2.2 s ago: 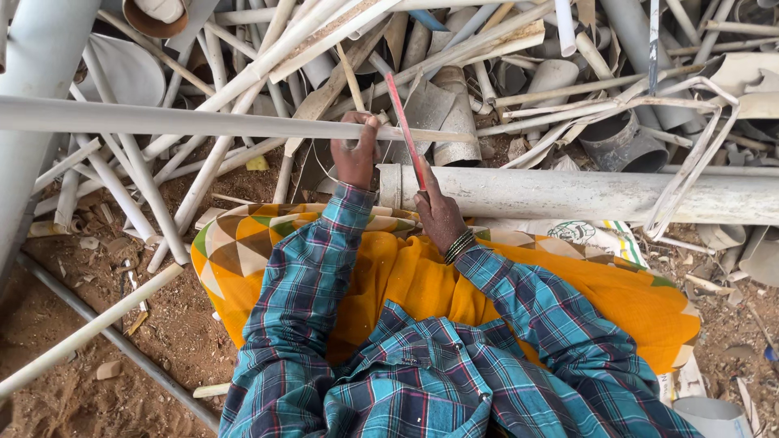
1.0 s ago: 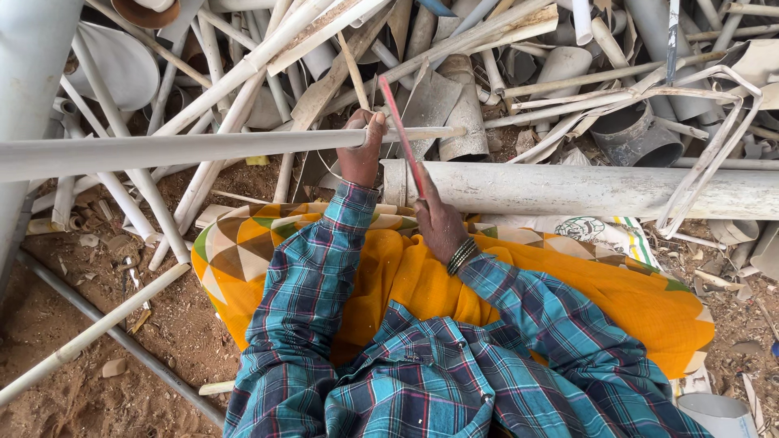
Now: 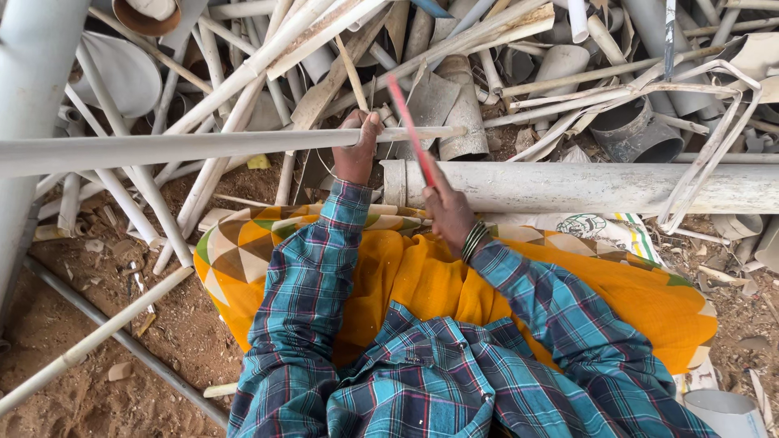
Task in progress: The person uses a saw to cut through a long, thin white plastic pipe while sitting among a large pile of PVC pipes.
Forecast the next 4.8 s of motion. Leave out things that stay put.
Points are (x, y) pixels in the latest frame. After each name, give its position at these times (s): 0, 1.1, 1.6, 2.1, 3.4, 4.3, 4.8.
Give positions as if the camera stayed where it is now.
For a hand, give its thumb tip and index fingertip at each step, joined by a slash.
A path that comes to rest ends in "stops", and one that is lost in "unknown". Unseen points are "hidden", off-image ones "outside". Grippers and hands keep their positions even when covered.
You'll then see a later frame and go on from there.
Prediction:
long thin white plastic pipe: (231, 144) (227, 151) (164, 124) (191, 127) (252, 145) (240, 140) (227, 141)
red hand saw blade: (411, 131) (425, 129) (449, 152) (455, 150) (393, 136) (450, 140) (427, 134)
left hand: (375, 113)/(379, 130) (388, 117)/(373, 130) (377, 107)/(370, 115) (371, 110)/(354, 89) (377, 117)/(351, 87) (378, 118)/(360, 89) (381, 116)/(361, 89)
right hand: (429, 195)/(436, 157) (438, 185)/(445, 151) (450, 181)/(458, 151) (450, 176)/(461, 145) (418, 194)/(426, 156) (452, 184)/(461, 151) (435, 188)/(444, 153)

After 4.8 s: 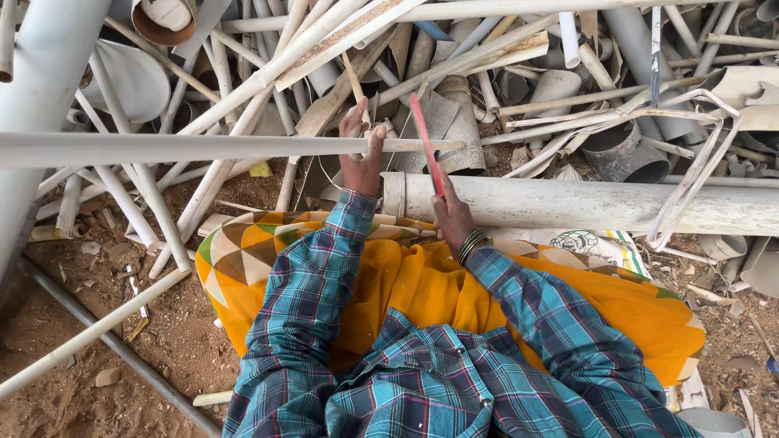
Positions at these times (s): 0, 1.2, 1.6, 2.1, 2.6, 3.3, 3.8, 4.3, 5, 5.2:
long thin white plastic pipe: (231, 147) (235, 143) (233, 153) (253, 134) (330, 89) (389, 102) (387, 63) (143, 63) (258, 381) (241, 386)
red hand saw blade: (427, 146) (443, 149) (405, 144) (397, 134) (434, 133) (448, 143) (441, 131) (392, 116) (287, 203) (288, 170)
left hand: (384, 127)/(365, 100) (376, 129)/(352, 95) (383, 137)/(364, 97) (377, 129)/(362, 87) (391, 100)/(378, 67) (430, 100)/(414, 71) (423, 81)/(413, 55) (322, 77)/(332, 69) (245, 367)/(247, 341) (256, 295)/(260, 278)
right hand: (434, 199)/(444, 165) (448, 193)/(457, 164) (424, 203)/(428, 166) (414, 198)/(418, 160) (438, 183)/(448, 150) (444, 182)/(454, 144) (451, 164)/(446, 128) (434, 165)/(423, 125) (385, 215)/(337, 191) (383, 183)/(336, 159)

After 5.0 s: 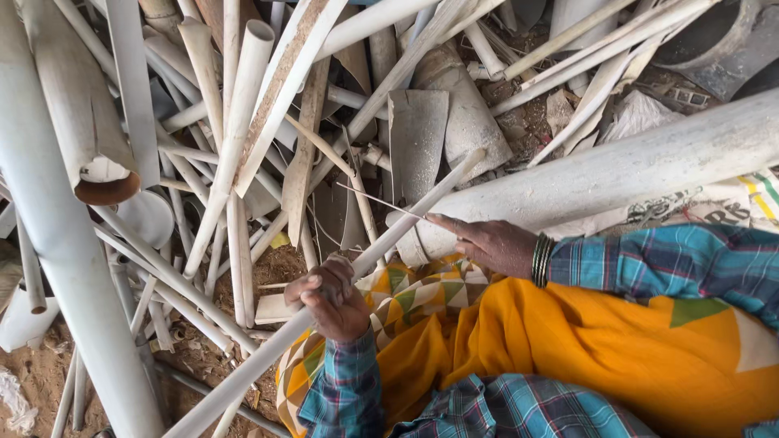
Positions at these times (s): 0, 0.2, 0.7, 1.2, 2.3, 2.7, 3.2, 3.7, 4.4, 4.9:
long thin white plastic pipe: (310, 314) (295, 314) (213, 202) (512, 83) (535, 102) (330, 167) (385, 156) (397, 167) (402, 163) (405, 186)
red hand saw blade: (387, 204) (399, 181) (460, 119) (544, 130) (557, 134) (518, 143) (571, 171) (542, 221) (567, 230) (552, 218)
left hand: (307, 299)/(318, 283) (336, 256)/(345, 246) (421, 165)/(392, 139) (476, 147)/(465, 120) (371, 237)/(357, 225) (423, 188)/(436, 159) (475, 168)/(491, 169) (474, 172)/(488, 177) (460, 166)/(474, 172) (486, 183)/(496, 186)
right hand: (456, 250)/(428, 212) (466, 224)/(439, 189) (473, 190)/(478, 158) (514, 173)/(529, 157) (522, 176)/(550, 149) (500, 207)/(513, 185) (558, 228)/(565, 213) (536, 268)/(545, 252) (550, 267)/(562, 253) (545, 261)/(556, 242)

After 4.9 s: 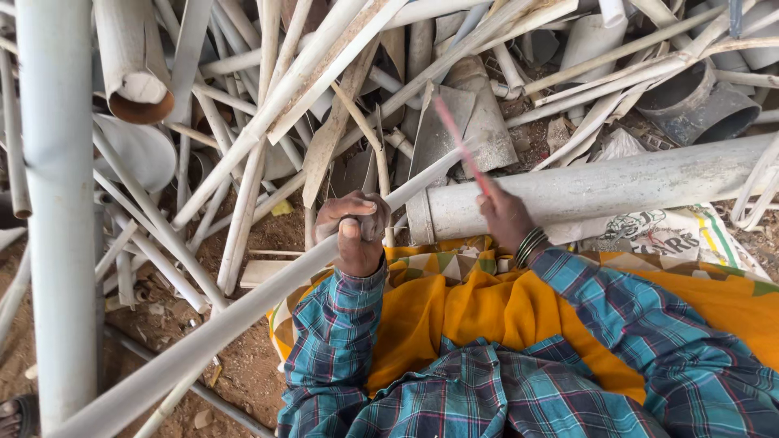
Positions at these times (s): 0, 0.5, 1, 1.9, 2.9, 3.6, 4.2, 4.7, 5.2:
long thin white plastic pipe: (268, 296) (235, 231) (229, 262) (235, 250) (237, 264) (269, 272) (243, 265) (235, 259) (237, 258)
red hand saw blade: (463, 146) (415, 170) (402, 178) (446, 155) (460, 156) (425, 206) (456, 158) (465, 157) (475, 157)
left hand: (350, 221)/(365, 207) (320, 176)/(330, 170) (339, 202)/(351, 193) (331, 193)/(347, 187) (343, 202)/(359, 196) (365, 217)/(384, 209) (341, 199)/(359, 194) (348, 200)/(364, 196) (347, 203)/(364, 198)
right hand: (483, 191)/(481, 165) (458, 217)/(453, 182) (455, 231)/(450, 199) (470, 212)/(467, 187) (475, 206)/(474, 184) (456, 243)/(454, 223) (475, 204)/(473, 199) (475, 206)/(476, 197) (481, 198)/(480, 194)

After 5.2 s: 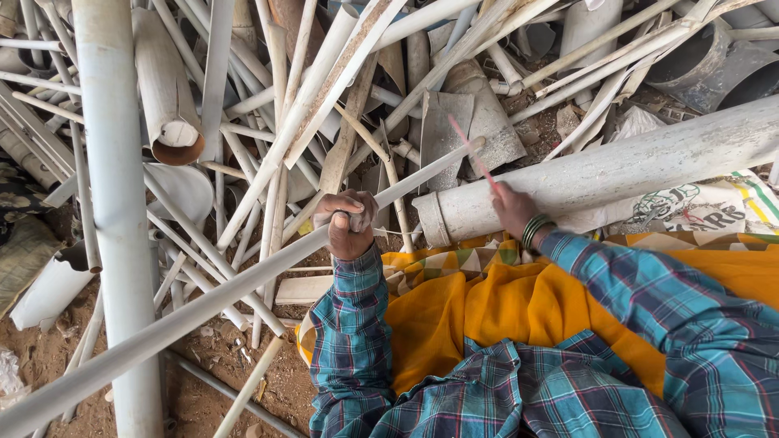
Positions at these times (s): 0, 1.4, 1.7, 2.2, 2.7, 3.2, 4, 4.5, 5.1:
long thin white plastic pipe: (243, 282) (248, 271) (247, 270) (246, 264) (247, 247) (256, 274) (247, 256) (247, 248) (245, 269)
red hand saw blade: (473, 156) (439, 157) (412, 183) (427, 167) (428, 166) (424, 157) (473, 151) stops
left hand: (340, 219)/(356, 212) (322, 200)/(333, 189) (331, 204)/(342, 190) (338, 194)/(351, 180) (319, 188)/(334, 178) (337, 205)/(352, 191) (340, 190)/(346, 180) (352, 186)/(353, 179) (354, 189)/(360, 179)
right hand: (484, 196)/(484, 192) (473, 204)/(470, 194) (457, 232)/(454, 224) (460, 215)/(458, 203) (465, 214)/(463, 200) (464, 210)/(466, 197) (482, 191)/(482, 180) stops

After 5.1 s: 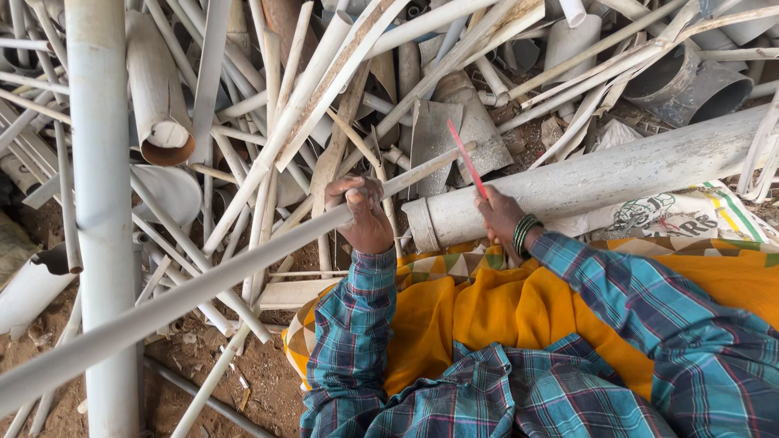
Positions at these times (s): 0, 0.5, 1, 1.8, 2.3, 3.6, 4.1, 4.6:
red hand saw blade: (467, 161) (468, 158) (468, 163) (403, 194) (416, 179) (426, 177) (408, 196) (394, 203)
left hand: (351, 191)/(356, 182) (342, 194)/(348, 185) (335, 195)/(342, 187) (350, 198)/(354, 187) (344, 194)/(350, 186) (342, 199)/(349, 191) (330, 198)/(339, 192) (326, 195)/(335, 191)
right hand: (475, 199)/(474, 193) (476, 197)/(475, 195) (477, 204)/(477, 192) (446, 243)/(441, 221) (456, 230)/(455, 216) (456, 230)/(454, 216) (445, 242)/(445, 229) (440, 257)/(437, 237)

